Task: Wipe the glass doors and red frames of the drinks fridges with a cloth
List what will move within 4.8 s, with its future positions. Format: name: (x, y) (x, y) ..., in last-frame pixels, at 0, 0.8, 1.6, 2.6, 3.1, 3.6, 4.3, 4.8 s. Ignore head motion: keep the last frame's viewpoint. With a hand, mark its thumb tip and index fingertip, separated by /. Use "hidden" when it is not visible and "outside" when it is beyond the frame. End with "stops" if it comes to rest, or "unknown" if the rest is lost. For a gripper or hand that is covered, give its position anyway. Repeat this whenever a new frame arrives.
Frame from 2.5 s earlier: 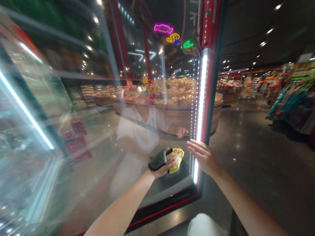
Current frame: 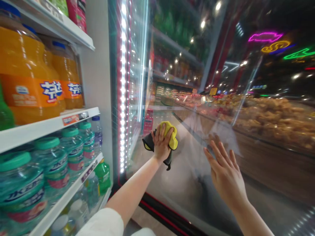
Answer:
yellow and dark grey cleaning cloth: (161, 140) (141, 144) (137, 135) (126, 156) (138, 150) (144, 152) (173, 167) (202, 168)
left hand: (170, 140)/(171, 130) (148, 141)/(144, 132) (144, 133)/(139, 124) (131, 151)/(127, 144) (143, 146)/(139, 138) (147, 147)/(142, 138) (180, 165)/(178, 154) (201, 173)/(199, 153)
right hand: (215, 164)/(203, 148) (210, 163)/(199, 147) (208, 160)/(198, 148) unknown

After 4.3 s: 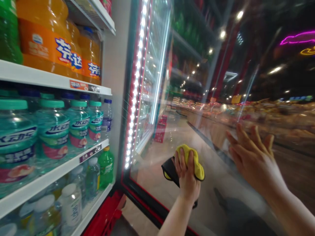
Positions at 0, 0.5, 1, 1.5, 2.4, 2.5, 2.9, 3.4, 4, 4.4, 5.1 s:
yellow and dark grey cleaning cloth: (184, 167) (228, 170) (204, 143) (201, 142) (206, 161) (207, 174) (288, 191) (307, 168) outside outside outside
left hand: (194, 166)/(192, 150) (227, 179)/(222, 149) (163, 149)/(165, 142) (158, 146)/(161, 141) (183, 155)/(178, 141) (186, 156)/(182, 141) (202, 164)/(201, 149) (216, 173)/(218, 158) (238, 191)/(248, 175) (255, 209)/(272, 196) (274, 228)/(294, 213)
right hand: (233, 147)/(224, 136) (231, 179)/(233, 159) (187, 149)/(189, 132) (187, 145)/(189, 131) (191, 173)/(188, 158) (196, 182)/(189, 171) (260, 188)/(260, 174) (275, 169)/(275, 153) (312, 180)/(314, 161) (295, 223)/(296, 204) outside

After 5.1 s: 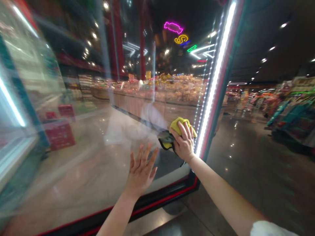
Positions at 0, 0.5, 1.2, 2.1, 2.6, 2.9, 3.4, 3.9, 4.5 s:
yellow and dark grey cleaning cloth: (178, 133) (202, 125) (205, 130) (199, 162) (194, 179) (188, 161) (186, 147) (177, 151) (158, 163)
left hand: (156, 166)/(157, 150) (168, 171)/(171, 153) (172, 170)/(175, 153) (165, 173)/(170, 157) (157, 174)/(164, 160) (152, 176)/(161, 164) (146, 175)/(155, 164) (137, 175)/(140, 163) (124, 181)/(126, 169)
right hand: (174, 141)/(168, 131) (202, 131)/(197, 122) (198, 135)/(196, 125) (194, 166)/(186, 161) (193, 183)/(183, 179) (185, 169)/(180, 159) (181, 156)/(189, 143) (168, 159)/(176, 145) (152, 172)/(146, 164)

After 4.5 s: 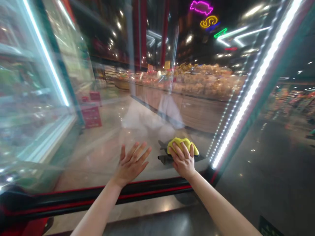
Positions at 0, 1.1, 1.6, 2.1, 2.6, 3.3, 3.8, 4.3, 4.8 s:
yellow and dark grey cleaning cloth: (180, 150) (155, 149) (155, 147) (144, 149) (133, 146) (121, 161) (97, 162) (71, 163) (50, 171)
left hand: (148, 160)/(152, 150) (132, 156)/(130, 146) (124, 158)/(123, 144) (120, 161)/(118, 146) (115, 165)/(100, 149) (99, 174)/(71, 164) (83, 176)/(68, 164) (55, 182)/(29, 169) (25, 199)/outside
right hand: (173, 157)/(168, 149) (148, 158)/(141, 150) (149, 154)/(143, 144) (138, 156)/(128, 149) (127, 154)/(115, 146) (120, 168)/(102, 169) (93, 172)/(70, 173) (65, 176)/(42, 177) (46, 183)/(21, 189)

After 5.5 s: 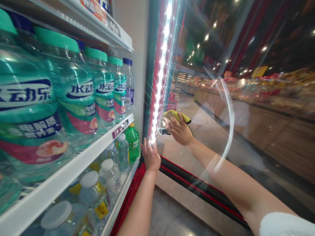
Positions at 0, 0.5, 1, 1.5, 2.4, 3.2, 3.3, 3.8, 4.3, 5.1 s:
yellow and dark grey cleaning cloth: (175, 122) (164, 153) (165, 147) (201, 167) (191, 162) (226, 152) (227, 157) (247, 162) (231, 186) (271, 190)
left hand: (153, 150)/(154, 137) (150, 158)/(152, 145) (148, 161)/(150, 149) (160, 159)/(160, 148) (173, 158)/(174, 146) (188, 156)/(189, 145) (191, 158)/(193, 147) (200, 159)/(205, 148) (206, 164)/(214, 154) (225, 167)/(238, 160)
right hand: (169, 129)/(162, 122) (164, 159)/(157, 157) (160, 153)/(154, 148) (197, 174)/(188, 168) (188, 168)/(181, 164) (217, 158)/(208, 151) (219, 164)/(210, 156) (235, 167)/(227, 158) (228, 194)/(218, 187) (267, 196)/(253, 189)

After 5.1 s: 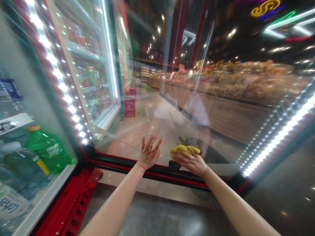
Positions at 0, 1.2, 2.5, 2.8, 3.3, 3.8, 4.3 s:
yellow and dark grey cleaning cloth: (184, 155) (199, 170) (228, 151) (218, 172) (248, 141) (240, 162) (239, 172)
left hand: (157, 149)/(163, 140) (172, 157)/(181, 152) (186, 160)/(197, 157) (188, 161)/(198, 159) (195, 161)/(206, 161) stops
right hand: (181, 160)/(173, 159) (196, 176)/(189, 174) (222, 155)/(214, 151) (215, 176)/(207, 175) (245, 149)/(238, 138) (233, 166)/(226, 163) (233, 174)/(225, 170)

